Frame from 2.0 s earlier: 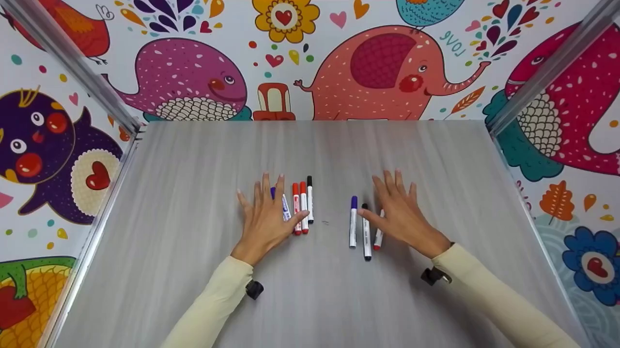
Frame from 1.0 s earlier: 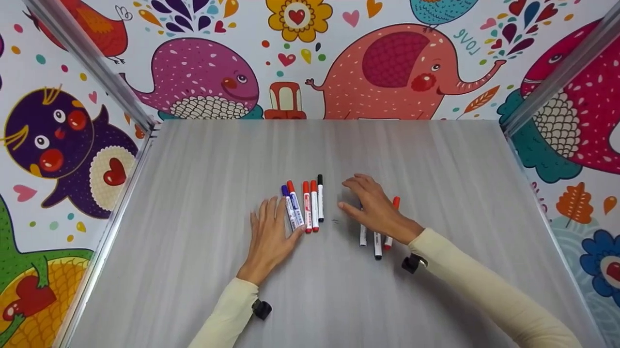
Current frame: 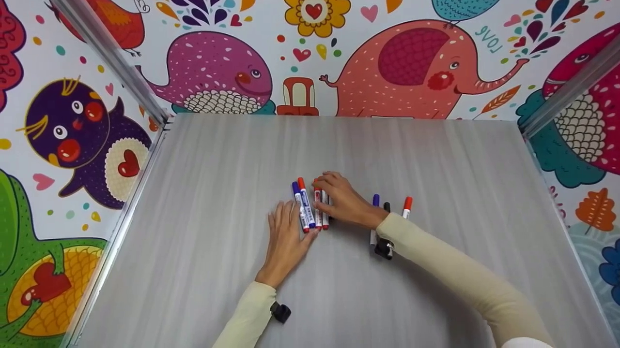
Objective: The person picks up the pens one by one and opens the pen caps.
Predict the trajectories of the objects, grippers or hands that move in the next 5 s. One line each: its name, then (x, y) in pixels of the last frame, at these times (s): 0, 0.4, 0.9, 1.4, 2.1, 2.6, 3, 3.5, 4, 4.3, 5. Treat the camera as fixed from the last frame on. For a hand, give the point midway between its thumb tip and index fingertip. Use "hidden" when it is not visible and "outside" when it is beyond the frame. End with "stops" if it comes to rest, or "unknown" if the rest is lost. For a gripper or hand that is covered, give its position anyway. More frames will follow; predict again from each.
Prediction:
white marker with red end: (302, 212) (302, 212) (302, 212) (301, 211) (313, 213) (340, 216) (357, 219) (361, 222) (347, 209) (345, 211) (349, 215)
blue marker cap: (295, 188) (295, 188) (295, 188) (295, 187) (309, 184) (341, 184) (360, 186) (364, 188) (365, 194) (369, 202) (370, 214)
left hand: (308, 220) (309, 219) (306, 223) (303, 225) (312, 225) (338, 227) (356, 227) (361, 230) (353, 214) (353, 216) (355, 221)
right hand: (312, 200) (304, 196) (295, 194) (292, 195) (308, 189) (339, 189) (357, 190) (359, 193) (355, 197) (357, 203) (358, 221)

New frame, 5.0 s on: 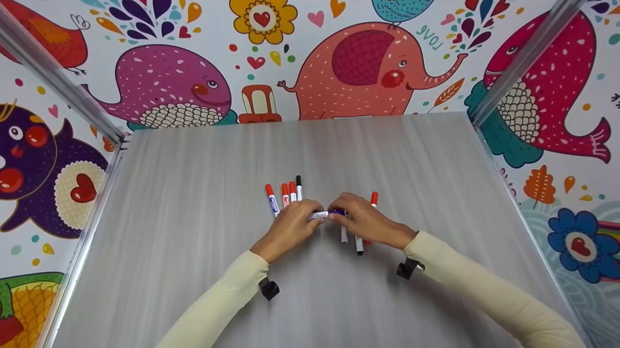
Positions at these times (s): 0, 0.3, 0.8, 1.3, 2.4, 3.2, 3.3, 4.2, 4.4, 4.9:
white marker with red end: (316, 216) (320, 215) (328, 212) (330, 211) (296, 207) (286, 208) (285, 208) (272, 209) (269, 210) (257, 209)
blue marker cap: (336, 212) (336, 213) hidden hidden (366, 194) (369, 196) (371, 196) (377, 195) (379, 196) (385, 196)
left hand: (325, 221) (325, 221) (328, 220) (330, 218) (301, 213) (291, 214) (290, 214) (278, 216) (274, 217) (264, 215)
right hand: (327, 220) (329, 223) (333, 222) (337, 219) (361, 204) (362, 203) (363, 203) (373, 204) (375, 204) (381, 204)

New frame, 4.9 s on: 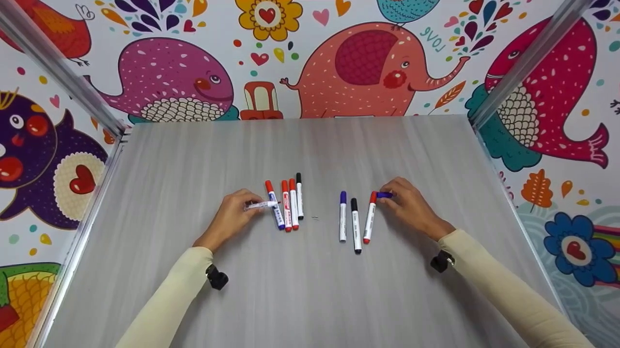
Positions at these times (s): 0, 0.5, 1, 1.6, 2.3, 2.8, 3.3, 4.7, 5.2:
white marker with red end: (257, 205) (254, 204) (254, 203) (249, 201) (246, 200) (246, 201) (241, 198) stops
blue marker cap: (385, 195) (389, 194) (395, 194) (398, 194) (397, 193) (394, 194) (392, 195) hidden (397, 194)
left hand: (263, 211) (261, 210) (259, 209) (254, 206) (250, 205) (251, 205) (262, 210) (277, 226) (277, 228)
right hand: (380, 203) (385, 202) (391, 200) (393, 200) (393, 198) (395, 194) (391, 191) (359, 189) (343, 187)

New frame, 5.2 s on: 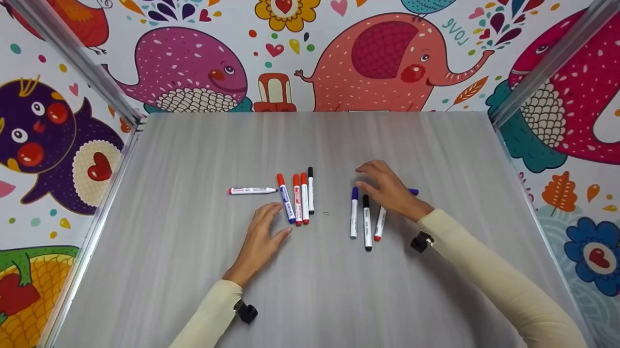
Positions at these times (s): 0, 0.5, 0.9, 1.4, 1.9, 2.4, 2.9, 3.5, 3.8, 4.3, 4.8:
red marker cap: (281, 179) (281, 179) (281, 179) (281, 179) (281, 179) (281, 179) (281, 179) (280, 180) (281, 182) (286, 176) (300, 180)
right hand: (355, 183) (336, 186) (326, 184) (314, 185) (304, 187) (293, 188) (286, 189) (280, 187) (280, 188) (286, 181) (301, 186)

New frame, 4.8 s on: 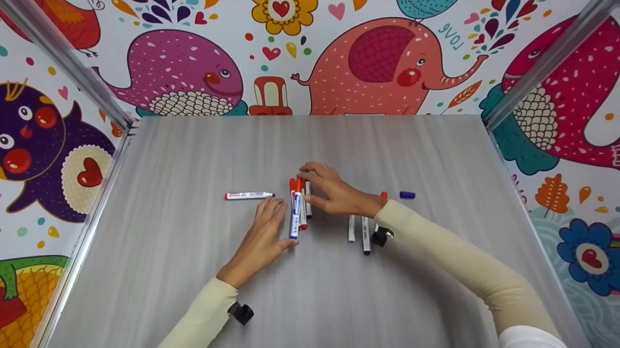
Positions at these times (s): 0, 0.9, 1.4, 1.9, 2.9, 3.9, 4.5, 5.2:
white marker with blue label: (295, 215) (318, 222) (330, 224) (328, 228) (328, 214) (335, 216) stops
red marker cap: (298, 185) (318, 191) (332, 192) (338, 195) (348, 208) (348, 215) (348, 218) (347, 221)
left hand: (291, 226) (318, 230) (332, 231) (335, 227) (334, 221) (341, 221) stops
right hand: (299, 191) (316, 197) (328, 197) (331, 199) (338, 214) (339, 223) (341, 227) (340, 231)

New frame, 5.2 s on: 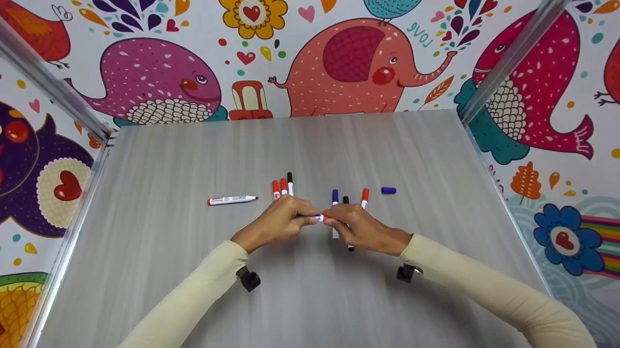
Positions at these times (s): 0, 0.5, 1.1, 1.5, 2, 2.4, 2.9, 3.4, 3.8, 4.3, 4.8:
white marker with blue label: (316, 218) (316, 220) (277, 214) (268, 217) (260, 215) (252, 217) (245, 221) (239, 219) stops
red marker cap: (327, 218) (328, 221) (353, 204) (353, 204) (360, 200) (367, 199) (376, 202) (384, 202) (386, 202) (390, 201) (392, 199)
left hand: (321, 223) (316, 222) (284, 222) (275, 224) (266, 223) (255, 224) (249, 226) (243, 224) stops
right hand: (322, 229) (324, 228) (344, 212) (347, 211) (354, 208) (363, 207) (374, 210) (379, 211) (381, 210) (386, 208) (388, 206)

